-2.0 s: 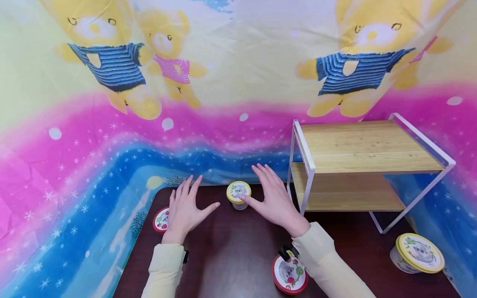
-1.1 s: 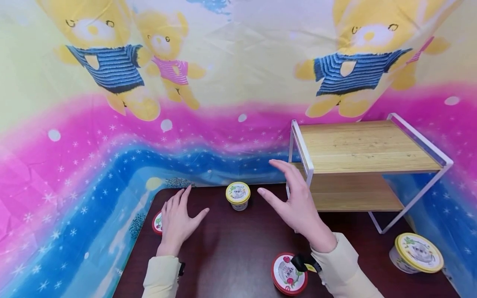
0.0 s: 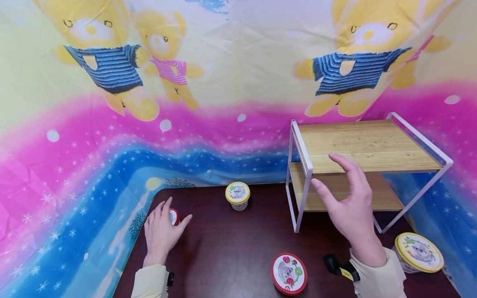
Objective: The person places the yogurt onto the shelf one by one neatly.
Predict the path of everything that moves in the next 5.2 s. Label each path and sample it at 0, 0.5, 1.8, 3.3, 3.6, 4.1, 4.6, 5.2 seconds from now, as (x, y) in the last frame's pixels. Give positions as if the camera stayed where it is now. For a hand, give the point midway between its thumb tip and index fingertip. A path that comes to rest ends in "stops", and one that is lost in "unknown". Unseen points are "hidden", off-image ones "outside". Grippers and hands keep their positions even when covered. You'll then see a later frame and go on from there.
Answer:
red-lidded yogurt cup: (172, 218) (172, 218) (172, 218) (170, 218) (170, 218) (169, 216) (170, 210) (172, 207)
left hand: (182, 209) (174, 212) (168, 220) (168, 220) (168, 221) (168, 218) (168, 213) (170, 208)
right hand: (324, 168) (357, 166) (435, 170) (447, 173) (440, 168) (437, 175) stops

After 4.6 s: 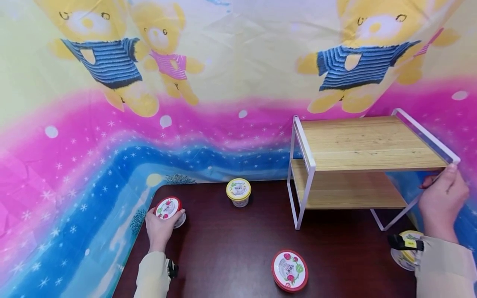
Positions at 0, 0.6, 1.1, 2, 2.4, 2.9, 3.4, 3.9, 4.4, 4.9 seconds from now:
red-lidded yogurt cup: (169, 210) (172, 206) (176, 201) (188, 193) (193, 192) (197, 189) (203, 187) (210, 187) (217, 187) (220, 188)
left hand: (169, 210) (171, 205) (176, 200) (189, 192) (193, 189) (198, 187) (205, 186) (212, 185) (220, 184) (222, 186)

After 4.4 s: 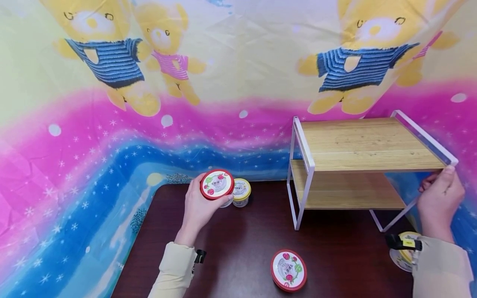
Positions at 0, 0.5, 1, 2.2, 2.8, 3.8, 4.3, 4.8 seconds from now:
red-lidded yogurt cup: (217, 186) (220, 188) (226, 188) (241, 187) (252, 189) (269, 191) (281, 193) (291, 197)
left hand: (220, 184) (222, 185) (229, 186) (243, 185) (255, 188) (271, 189) (284, 191) (295, 196)

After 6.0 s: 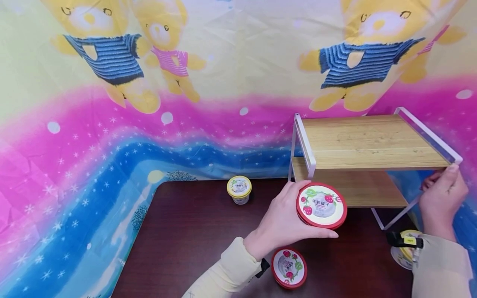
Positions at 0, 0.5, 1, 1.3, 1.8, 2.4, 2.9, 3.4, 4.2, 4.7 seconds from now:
red-lidded yogurt cup: (321, 207) (345, 210) (362, 201) (370, 198) (375, 191) (373, 173) (366, 161) (356, 145) (348, 138) (347, 138)
left hand: (327, 207) (349, 210) (366, 200) (373, 198) (378, 192) (375, 174) (368, 161) (358, 142) (352, 130) (351, 128)

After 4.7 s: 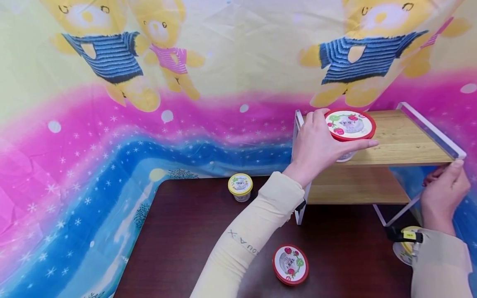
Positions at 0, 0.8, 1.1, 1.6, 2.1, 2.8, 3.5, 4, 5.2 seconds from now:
left hand: (352, 125) (351, 122) (350, 121) (344, 112) (337, 116) (328, 120) (312, 130) (301, 136) (275, 150)

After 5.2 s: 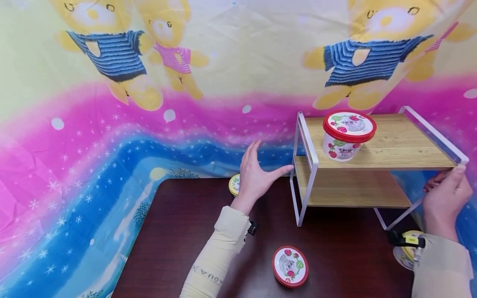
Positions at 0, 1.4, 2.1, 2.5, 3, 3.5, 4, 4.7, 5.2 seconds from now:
yellow-lidded yogurt cup: (235, 185) (235, 185) (235, 185) (235, 185) (235, 185) (244, 186) stops
left hand: (277, 152) (249, 168) (249, 173) (248, 174) (247, 174) (246, 181) (245, 184) stops

